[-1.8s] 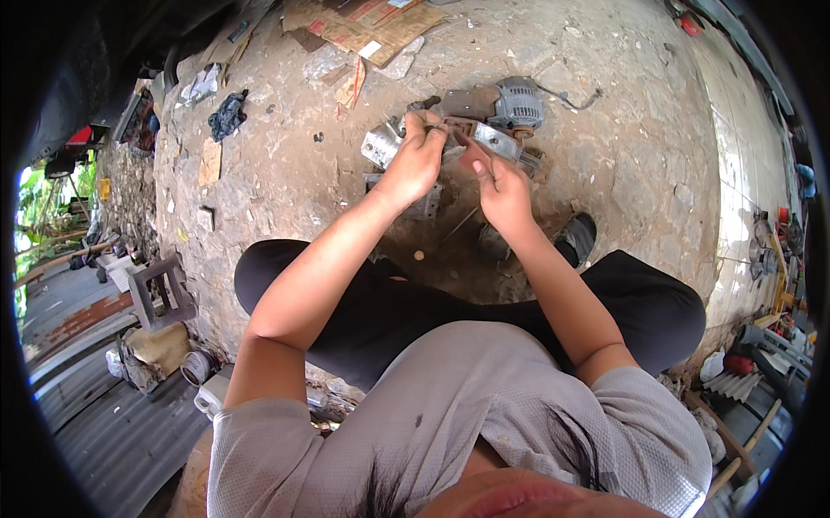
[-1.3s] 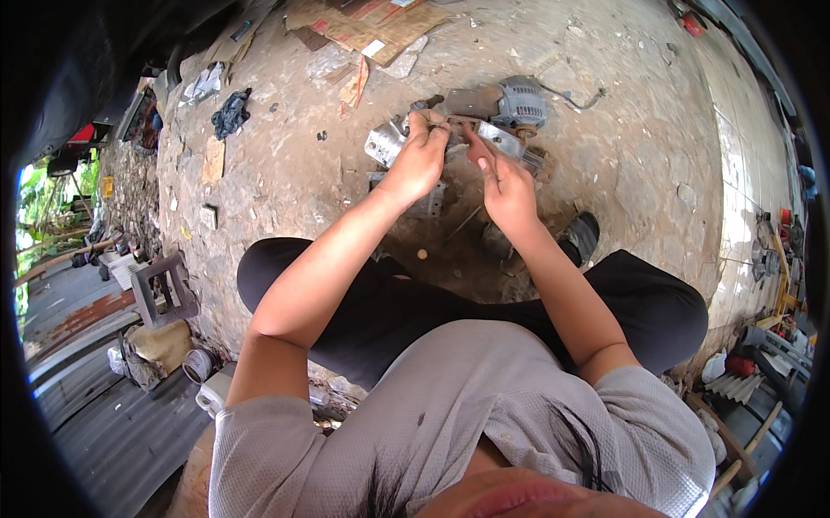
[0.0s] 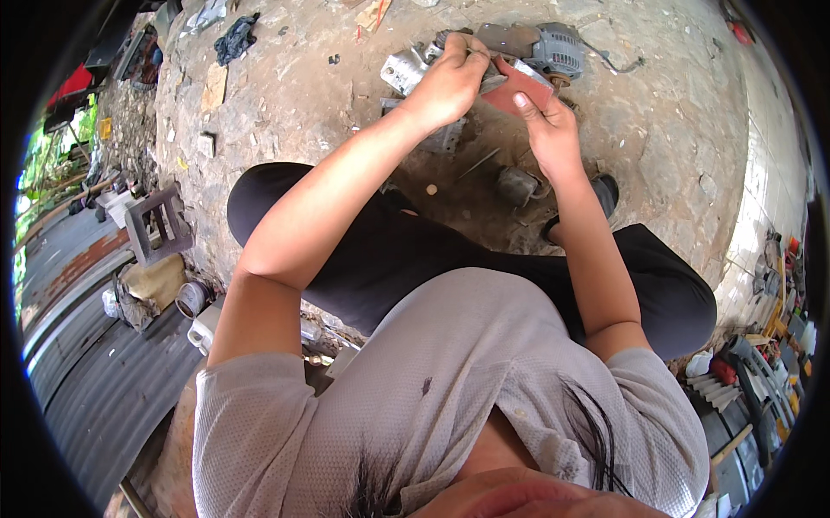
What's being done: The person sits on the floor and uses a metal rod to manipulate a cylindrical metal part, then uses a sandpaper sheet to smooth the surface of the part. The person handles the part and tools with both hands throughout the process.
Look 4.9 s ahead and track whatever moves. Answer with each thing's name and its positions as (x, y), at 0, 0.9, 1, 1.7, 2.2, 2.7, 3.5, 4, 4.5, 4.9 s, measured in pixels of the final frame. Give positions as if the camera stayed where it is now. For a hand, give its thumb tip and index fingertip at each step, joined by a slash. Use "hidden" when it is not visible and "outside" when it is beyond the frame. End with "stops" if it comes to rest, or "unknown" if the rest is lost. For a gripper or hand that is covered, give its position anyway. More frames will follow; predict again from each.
reddish sandpaper sheet: (515, 89) (540, 102) (539, 101) (550, 81) (556, 82) (550, 79) (556, 72) (553, 79) (540, 79) (546, 82)
small cylindrical metal part: (490, 78) (506, 95) (506, 94) (507, 82) stops
left hand: (485, 51)/(484, 53) (512, 79)/(501, 90) (512, 78)/(502, 87) (508, 76)/(507, 67) (512, 80)/(505, 67) (513, 80)/(507, 67) (505, 76)/(501, 65) (506, 75)/(508, 63) stops
right hand: (515, 93)/(509, 78) (526, 102)/(530, 81) (528, 99)/(531, 78) (544, 85)/(537, 71) (553, 87)/(545, 73) (550, 83)/(542, 72) (554, 77)/(546, 65) (549, 81)/(540, 66) (541, 85)/(533, 71) (546, 83)/(534, 72)

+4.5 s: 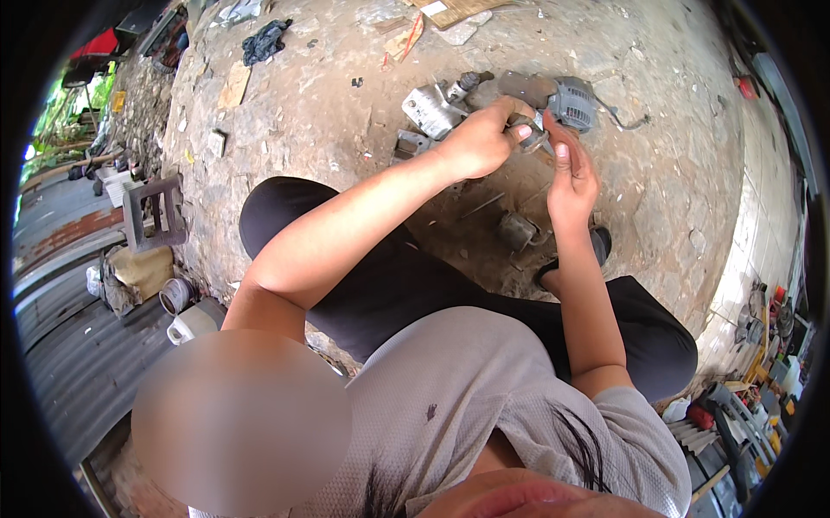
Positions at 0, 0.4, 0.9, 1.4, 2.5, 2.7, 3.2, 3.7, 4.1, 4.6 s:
reddish sandpaper sheet: (556, 133) (561, 137) (543, 150) (559, 150) (542, 143) (552, 142) (561, 145) (558, 146) (539, 147) (552, 145)
left hand: (527, 129)/(529, 118) (526, 131)/(527, 120) (526, 128)/(524, 117) (531, 132)/(529, 124) (503, 106)/(506, 109) (506, 108)/(504, 109) (506, 108)/(505, 109) (505, 106)/(506, 108) (504, 104)/(507, 104) (503, 103)/(505, 101)
right hand: (557, 140)/(550, 125) (561, 138)/(551, 126) (542, 142)/(537, 130) (542, 145)/(546, 123) (540, 149)/(543, 125) (545, 147)/(550, 123) (552, 146)/(551, 127) (551, 146)/(549, 126) stops

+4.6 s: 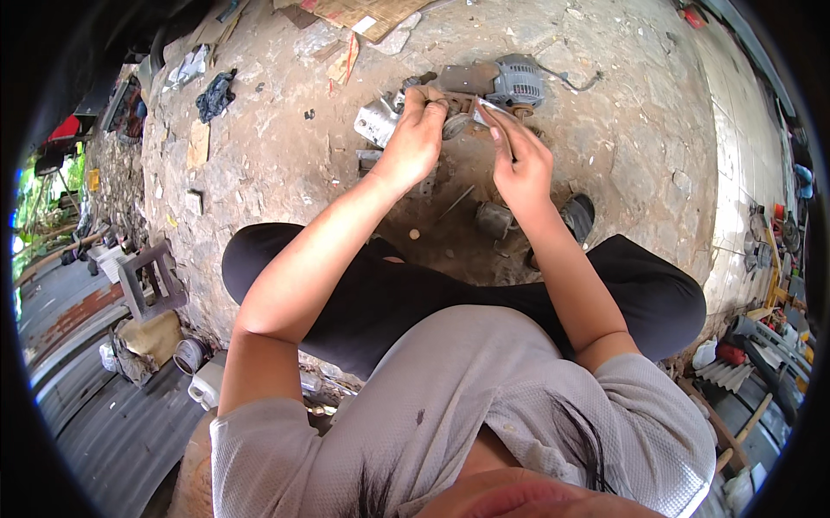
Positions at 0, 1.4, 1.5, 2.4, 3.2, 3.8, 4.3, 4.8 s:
reddish sandpaper sheet: (497, 128) (502, 137) (502, 137) (493, 147) (484, 139) (489, 130) (487, 128) (480, 131)
small cylindrical metal part: (454, 123) (474, 125) (473, 127) (478, 126) (456, 118) stops
left hand: (438, 100)/(443, 97) (477, 144)/(479, 105) (474, 146)/(478, 109) (480, 148)/(480, 111) (475, 126)/(464, 103) (452, 90)/(452, 105) (454, 94)/(450, 111) (453, 92)/(449, 111)

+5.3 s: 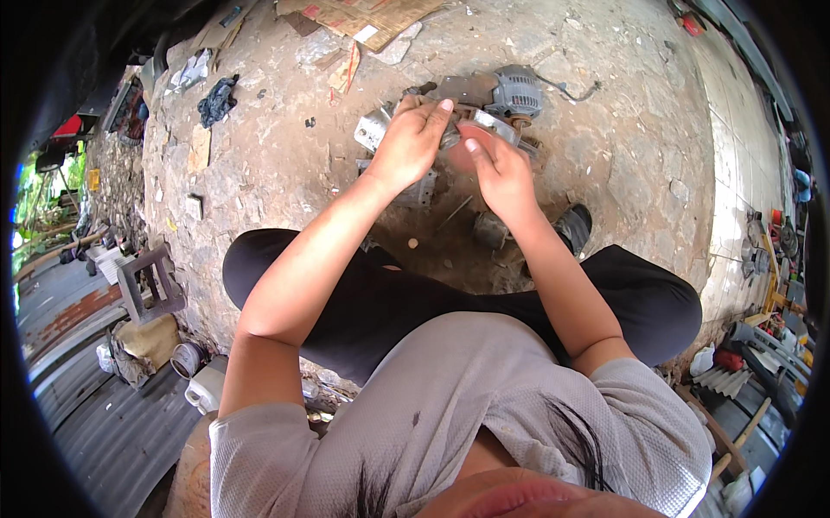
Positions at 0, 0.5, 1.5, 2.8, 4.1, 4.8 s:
reddish sandpaper sheet: (469, 145) (464, 155) (482, 140) (479, 153) (486, 141) (476, 143)
left hand: (449, 103)/(448, 119) (451, 108)/(449, 118) (451, 109)/(460, 96) (466, 134)/(450, 126) (443, 107)/(431, 112) (444, 109)/(433, 114)
right hand: (477, 139)/(470, 123) (477, 141)/(470, 126) (487, 131)/(475, 122) (463, 151)/(465, 138) (476, 139)/(471, 119) (471, 146)/(470, 132)

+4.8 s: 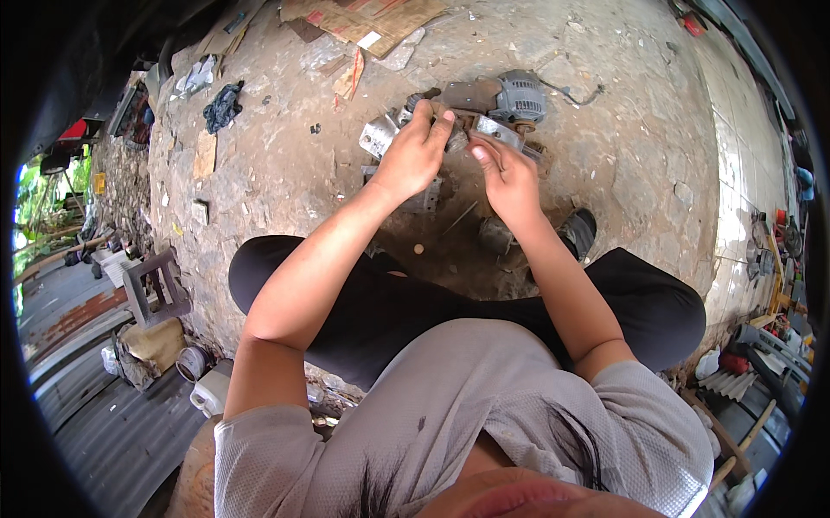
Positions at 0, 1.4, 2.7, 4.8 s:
reddish sandpaper sheet: (482, 149) (481, 136) (488, 141) (494, 133)
right hand: (478, 152)/(477, 138) (484, 144)/(480, 130) (485, 144)/(481, 132) (489, 138)/(484, 123)

